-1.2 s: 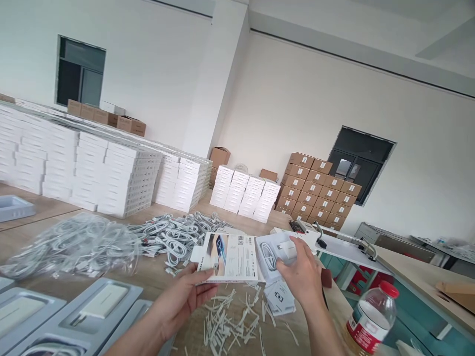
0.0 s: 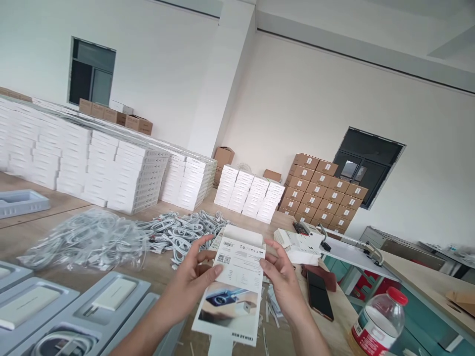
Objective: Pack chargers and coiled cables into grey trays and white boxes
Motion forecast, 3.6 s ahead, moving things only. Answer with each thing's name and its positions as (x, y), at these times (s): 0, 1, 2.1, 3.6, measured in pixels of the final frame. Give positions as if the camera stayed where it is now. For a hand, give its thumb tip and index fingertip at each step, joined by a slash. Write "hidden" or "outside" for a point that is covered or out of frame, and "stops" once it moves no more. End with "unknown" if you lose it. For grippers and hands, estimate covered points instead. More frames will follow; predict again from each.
white printed charger box: (232, 289) (219, 317) (226, 322) (221, 319)
left hand: (220, 261)/(213, 236) (222, 273)/(228, 259) (226, 284)/(232, 265) (218, 272)/(221, 259)
right hand: (262, 258)/(263, 240) (252, 268)/(248, 272) (244, 282)/(244, 284) (256, 273)/(244, 269)

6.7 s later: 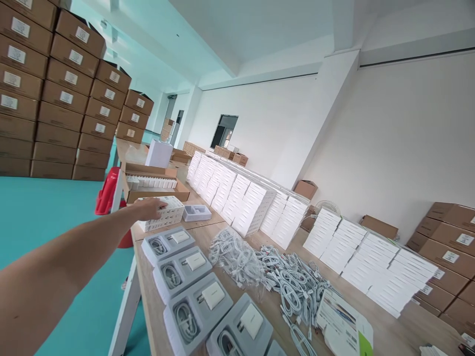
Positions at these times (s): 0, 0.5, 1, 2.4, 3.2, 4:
white printed charger box: (344, 321) (344, 321) (344, 321) outside outside outside
left hand: (167, 208)/(167, 203) (275, 268)/(284, 251) (352, 343)/(354, 352) (381, 355)/(369, 339) outside outside

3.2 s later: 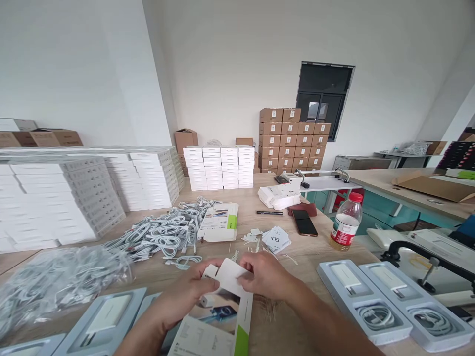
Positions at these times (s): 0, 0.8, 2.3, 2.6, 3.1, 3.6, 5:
white printed charger box: (217, 318) (217, 323) (220, 332) (224, 328) (230, 326) (216, 316) (216, 329)
small white hang tab: hidden hidden hidden hidden hidden (212, 248) (220, 275)
left hand: (218, 281)/(223, 260) (217, 295)/(227, 272) (220, 307)/(234, 282) (220, 311)/(238, 284) (222, 317)/(238, 303) (198, 254)/(222, 284) (220, 271)/(203, 290)
right hand: (244, 279)/(243, 277) (245, 292)/(241, 295) (249, 298)/(246, 299) (250, 276)/(245, 279) (243, 236)/(246, 230) (230, 246)/(217, 249) (229, 265)/(231, 267)

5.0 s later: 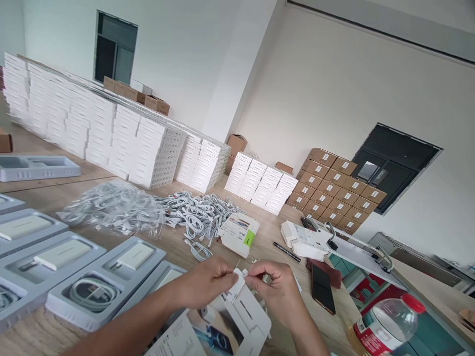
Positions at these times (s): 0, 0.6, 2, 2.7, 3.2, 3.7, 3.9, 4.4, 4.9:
white printed charger box: (212, 331) (210, 332) (209, 318) (225, 323) (226, 308) (222, 311) (226, 311) stops
small white hang tab: (237, 281) (236, 279) (233, 261) (245, 261) (237, 263) (235, 264) (238, 266) (240, 270) (244, 275)
left hand: (238, 276)/(218, 283) (236, 274)/(217, 281) (235, 254)/(226, 275) (241, 261)/(235, 279) (233, 264)/(238, 262) (230, 265)/(239, 261) (233, 266)/(241, 265) (239, 267)/(239, 262) (238, 269)/(239, 259)
right hand: (247, 277)/(248, 280) (246, 279)/(247, 284) (272, 272)/(267, 276) (250, 261)/(248, 264) (257, 266)/(247, 270) (253, 269)/(242, 274) (254, 270)/(244, 276) (253, 268)/(250, 255) (255, 268)/(256, 250)

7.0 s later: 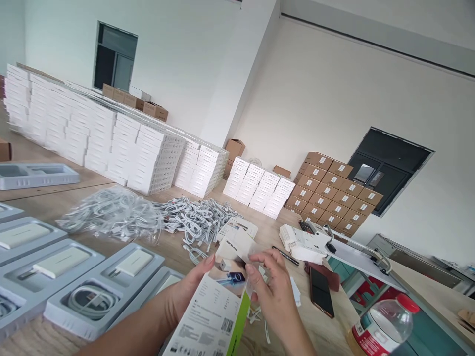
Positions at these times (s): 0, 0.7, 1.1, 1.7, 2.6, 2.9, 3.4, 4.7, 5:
white printed charger box: (215, 302) (230, 282) (234, 279) (222, 307) (222, 312) (224, 310) (224, 310) (210, 298) (218, 315)
left hand: (220, 251)/(246, 274) (232, 250)/(233, 245) (226, 243)/(223, 224) (231, 258)/(233, 251) (235, 270)/(241, 261) (235, 268)/(238, 246) (235, 269)/(242, 242) (227, 246)/(229, 240) (234, 267)/(239, 256)
right hand: (252, 266)/(250, 263) (250, 263)/(241, 258) (260, 258)/(267, 237) (267, 256)/(262, 247) (259, 263)/(255, 259) (255, 268)/(254, 272) (255, 270)/(255, 277) (250, 277)/(242, 252) (253, 264)/(244, 274)

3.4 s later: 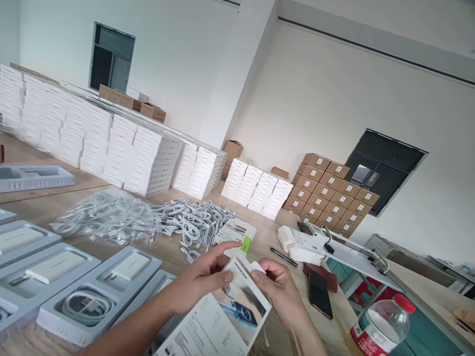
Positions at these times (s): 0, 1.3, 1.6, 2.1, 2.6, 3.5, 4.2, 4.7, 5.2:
white printed charger box: (223, 313) (208, 301) (216, 318) (221, 311) (212, 218) (224, 238) (214, 215) (209, 217) (220, 226)
grey tray with charger and cable: (152, 302) (152, 302) (152, 302) (152, 302) (152, 302) (152, 302) (152, 302) (124, 346) (269, 240)
small white hang tab: (257, 268) hidden hidden (250, 260) hidden hidden hidden hidden hidden
small white instruction card: (289, 291) (289, 291) (289, 291) (289, 291) (289, 291) (286, 254) hidden hidden hidden
left hand: (233, 271)/(241, 244) (225, 249)/(227, 242) (233, 270)/(237, 258) (231, 261)/(233, 250) (189, 218)/(191, 215) (202, 230)/(203, 232) (193, 224)/(195, 221) (192, 226)/(194, 225) (209, 240)/(209, 233)
right hand: (254, 272)/(253, 280) (249, 280)/(240, 254) (251, 267)/(243, 277) (262, 257)/(250, 267) (279, 278)/(279, 272) (298, 252)/(293, 249) (237, 280)/(232, 270) (161, 342)/(166, 294) (278, 246)/(290, 233)

